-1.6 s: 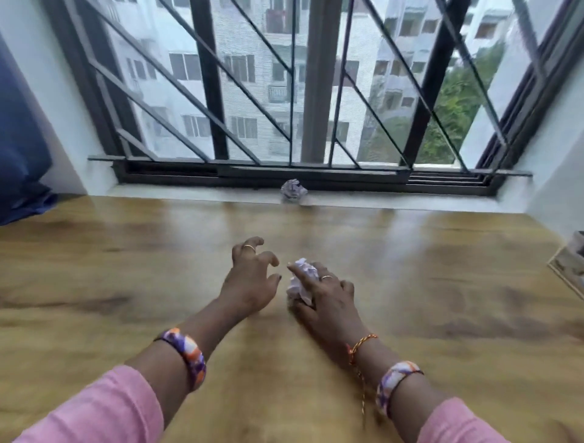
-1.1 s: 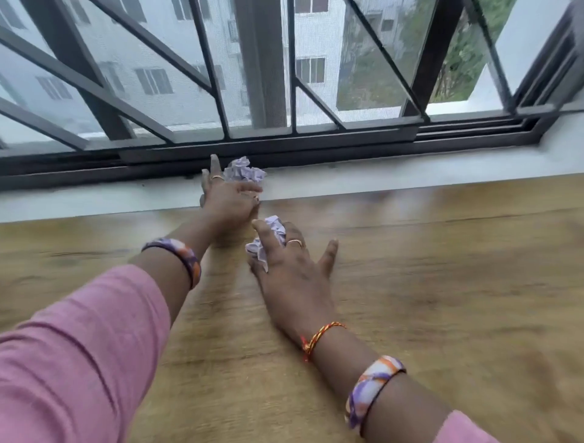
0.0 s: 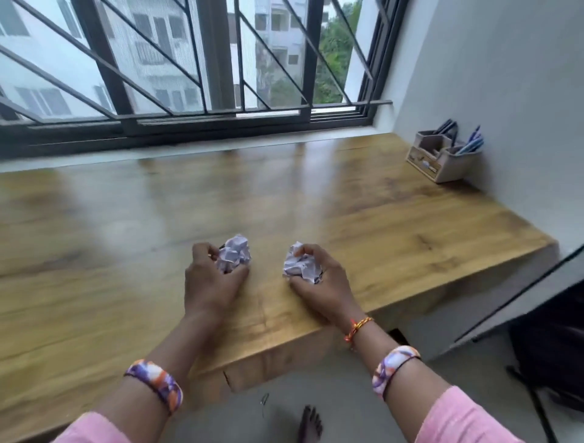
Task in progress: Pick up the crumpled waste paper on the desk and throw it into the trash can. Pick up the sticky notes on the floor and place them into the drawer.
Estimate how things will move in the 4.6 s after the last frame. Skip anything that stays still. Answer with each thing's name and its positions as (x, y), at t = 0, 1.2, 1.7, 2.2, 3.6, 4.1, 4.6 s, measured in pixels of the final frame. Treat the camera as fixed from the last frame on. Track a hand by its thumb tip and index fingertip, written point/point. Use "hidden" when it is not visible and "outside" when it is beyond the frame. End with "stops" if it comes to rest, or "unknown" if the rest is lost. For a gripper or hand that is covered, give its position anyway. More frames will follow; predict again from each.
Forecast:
crumpled white paper ball: (301, 263) outside outside outside stops
crumpled white paper ball: (233, 253) hidden hidden outside outside hidden hidden
right hand: (289, 281)/(292, 260) outside outside outside outside outside outside

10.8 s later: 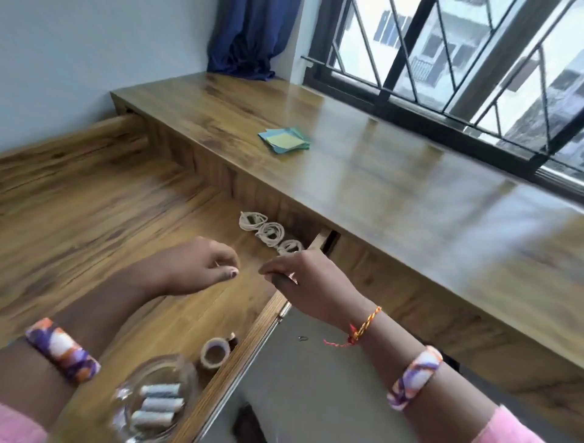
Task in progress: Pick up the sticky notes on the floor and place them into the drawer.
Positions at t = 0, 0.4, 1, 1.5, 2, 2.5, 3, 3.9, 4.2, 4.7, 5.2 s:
green sticky note pad: (296, 134) (296, 134) (296, 134) (260, 137) (212, 171) outside outside (34, 273) (35, 289) stops
blue sticky note pad: (275, 139) (275, 139) (275, 139) (250, 152) (206, 192) (42, 294) (47, 306) (82, 322) (82, 322) (80, 319) (77, 329)
yellow sticky note pad: (286, 141) (286, 141) (286, 141) (269, 154) (236, 186) (142, 300) (100, 369) stops
left hand: (236, 270)/(238, 272) (270, 240)/(272, 238) (242, 222)/(240, 215) (244, 196)/(243, 195) (219, 199)/(220, 196) (19, 308)/outside (18, 307)/outside outside outside outside outside
right hand: (270, 273)/(258, 272) (299, 224)/(287, 225) (311, 148)/(308, 141) (269, 147)/(269, 142) (226, 180)/(222, 175) (146, 289)/(135, 289) (68, 301)/(73, 308) (57, 267)/(60, 261) (43, 269)/(65, 265) (99, 334)/(105, 291) (81, 301)/(85, 254)

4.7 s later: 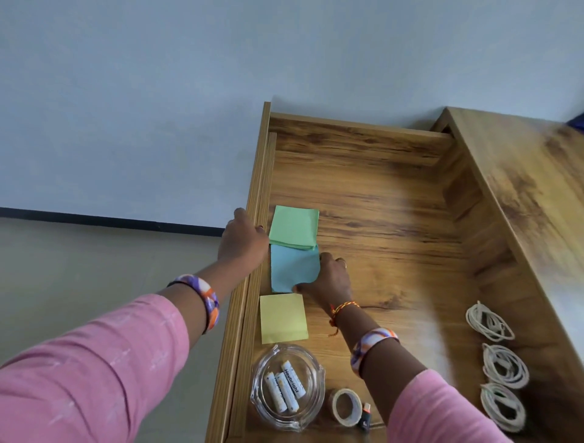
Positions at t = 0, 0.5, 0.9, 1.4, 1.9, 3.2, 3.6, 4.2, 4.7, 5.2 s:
blue sticky note pad: (294, 269) (287, 273) stops
wooden desk drawer: (365, 265) (365, 265) (365, 265) (365, 265) (365, 265) (365, 265) (365, 265) (365, 265) (396, 279) (438, 265)
left hand: (256, 225)/(247, 215) (256, 226)/(247, 218) (257, 226)/(249, 219) (256, 225)/(250, 218) (257, 224)/(249, 219) (256, 225)/(249, 215) (257, 229)/(250, 217) (262, 227)/(254, 211) (329, 229)/(304, 219) (447, 266)/(402, 240)
right hand: (293, 288)/(317, 261) (303, 257)/(330, 226) (313, 243)/(305, 239) (293, 275)/(312, 232) (285, 267)/(302, 231) (299, 278)/(305, 233) (289, 321)/(298, 258) (250, 337)/(261, 283) (292, 347)/(315, 298) (444, 357)/(451, 306)

